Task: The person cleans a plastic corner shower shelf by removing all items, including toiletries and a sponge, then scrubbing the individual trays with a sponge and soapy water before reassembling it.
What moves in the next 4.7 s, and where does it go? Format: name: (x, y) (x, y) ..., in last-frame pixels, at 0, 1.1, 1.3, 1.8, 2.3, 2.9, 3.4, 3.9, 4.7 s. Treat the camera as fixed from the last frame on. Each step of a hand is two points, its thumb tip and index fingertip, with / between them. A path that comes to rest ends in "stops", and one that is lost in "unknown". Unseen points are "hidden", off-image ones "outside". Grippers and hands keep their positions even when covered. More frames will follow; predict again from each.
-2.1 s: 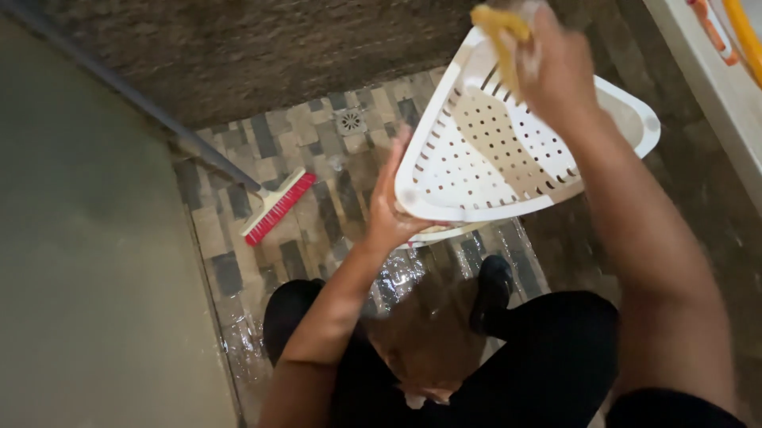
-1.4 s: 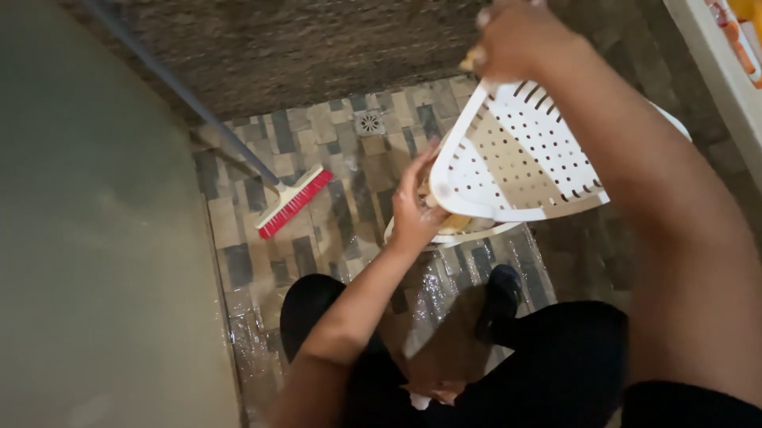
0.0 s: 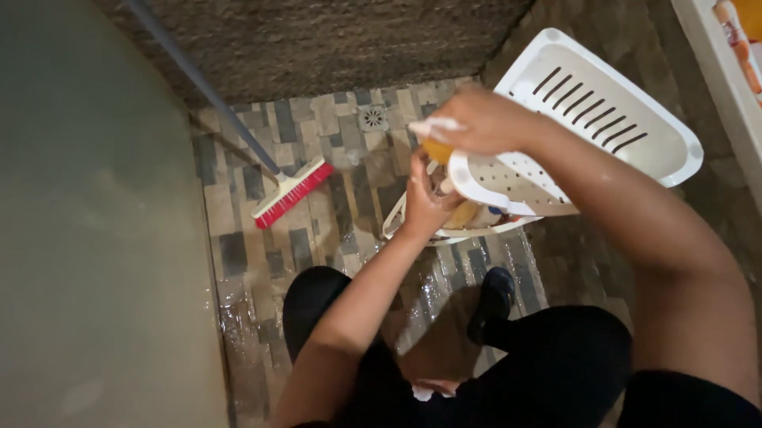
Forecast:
white plastic tiered corner shelf: (566, 143) (556, 141) (551, 148) (575, 172) (574, 174) (578, 185) (574, 178) (577, 175) (573, 163)
yellow sponge: (437, 147) (405, 189) (600, 150) (628, 196) (563, 214) (462, 192) (502, 215) (574, 212) (692, 181)
left hand: (474, 189)/(440, 146) (460, 185)/(444, 154) (471, 184)/(432, 136) (492, 180)/(474, 184) (486, 177)/(476, 180) (461, 184)/(482, 184) (497, 198)/(481, 189) (491, 195)/(478, 192) (483, 189)/(458, 150)
right hand: (427, 132)/(442, 146) (423, 177)/(418, 170) (621, 163)/(624, 143) (651, 196)/(643, 186) (582, 216)/(571, 205) (483, 204)/(472, 194) (530, 216)/(522, 203) (605, 203)/(594, 189) (709, 179)/(713, 166)

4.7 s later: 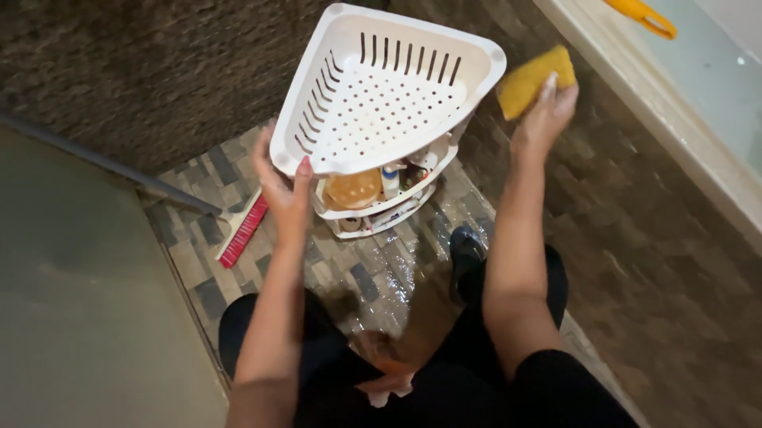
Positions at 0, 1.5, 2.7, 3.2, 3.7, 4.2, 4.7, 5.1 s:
white plastic tiered corner shelf: (379, 107) (343, 140) (370, 136) (356, 132) (344, 134) (332, 135) (329, 135) (341, 139)
yellow sponge: (533, 82) (434, 73) (443, 157) (435, 163) (431, 174) (428, 175) (443, 176) (434, 153)
left hand: (304, 157)/(275, 133) (279, 112)/(250, 92) (439, 193)/(410, 115) (422, 187)/(418, 164) (419, 192)/(417, 156) (419, 198)/(400, 181) (407, 189)/(394, 173) (403, 188)/(400, 171)
right hand: (543, 75)/(544, 62) (461, 61)/(448, 58) (453, 142)/(440, 127) (432, 158)/(434, 139) (447, 180)/(433, 169) (431, 178)/(423, 166) (431, 188)/(432, 174) (427, 181)/(420, 176)

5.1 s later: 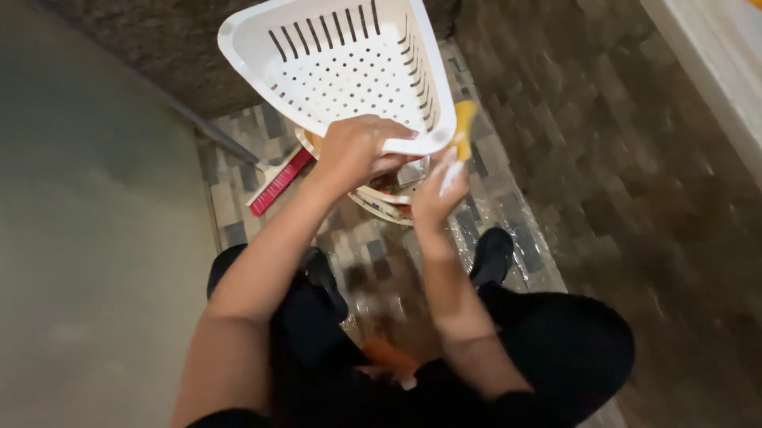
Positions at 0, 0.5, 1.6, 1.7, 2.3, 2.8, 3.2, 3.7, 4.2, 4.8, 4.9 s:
white plastic tiered corner shelf: (351, 89) (379, 71) (329, 79) (314, 74) (351, 84) (352, 79) (351, 76) stops
yellow sponge: (463, 128) (427, 58) (349, 5) outside (278, 40) (277, 72) (268, 68) (272, 70) (309, 68) (268, 60) (273, 57)
left hand: (410, 156)/(411, 136) (424, 160)/(425, 119) (375, 155)/(360, 128) (323, 122)/(306, 103) (270, 69)/(233, 33) (255, 65)/(231, 30) stops
right hand: (447, 158)/(443, 152) (437, 94)/(412, 86) (376, 24)/(369, 12) (347, 22)/(337, 5) (292, 54)/(289, 40) (282, 82)/(279, 76) (282, 68)/(276, 62) (284, 72)/(276, 61) (297, 74)/(290, 41) (286, 74)/(284, 63) (292, 70)/(286, 58)

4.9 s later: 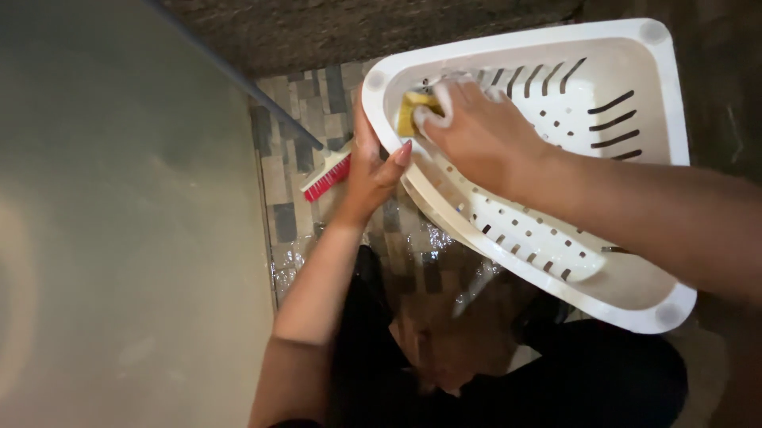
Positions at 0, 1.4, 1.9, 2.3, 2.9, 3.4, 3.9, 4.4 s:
white plastic tiered corner shelf: (536, 178) (531, 181) (515, 180) (507, 177) (505, 170) (506, 193) (503, 210) (502, 216)
yellow sponge: (417, 114) (427, 139) (623, 96) (573, 84) (516, 213) (520, 232) (628, 258) (636, 260)
left hand: (411, 142)/(373, 77) (412, 145)/(371, 77) (417, 141)/(366, 73) (494, 257)/(479, 211) (494, 260)/(478, 211) (493, 253)/(470, 194) (489, 253)/(465, 199) (485, 252)/(478, 225)
right hand: (440, 138)/(431, 115) (431, 137)/(427, 113) (614, 86)/(614, 65) (567, 116)/(556, 96) (519, 234)/(524, 216) (523, 247)/(528, 227) (657, 290)/(657, 246) (639, 268)/(661, 261)

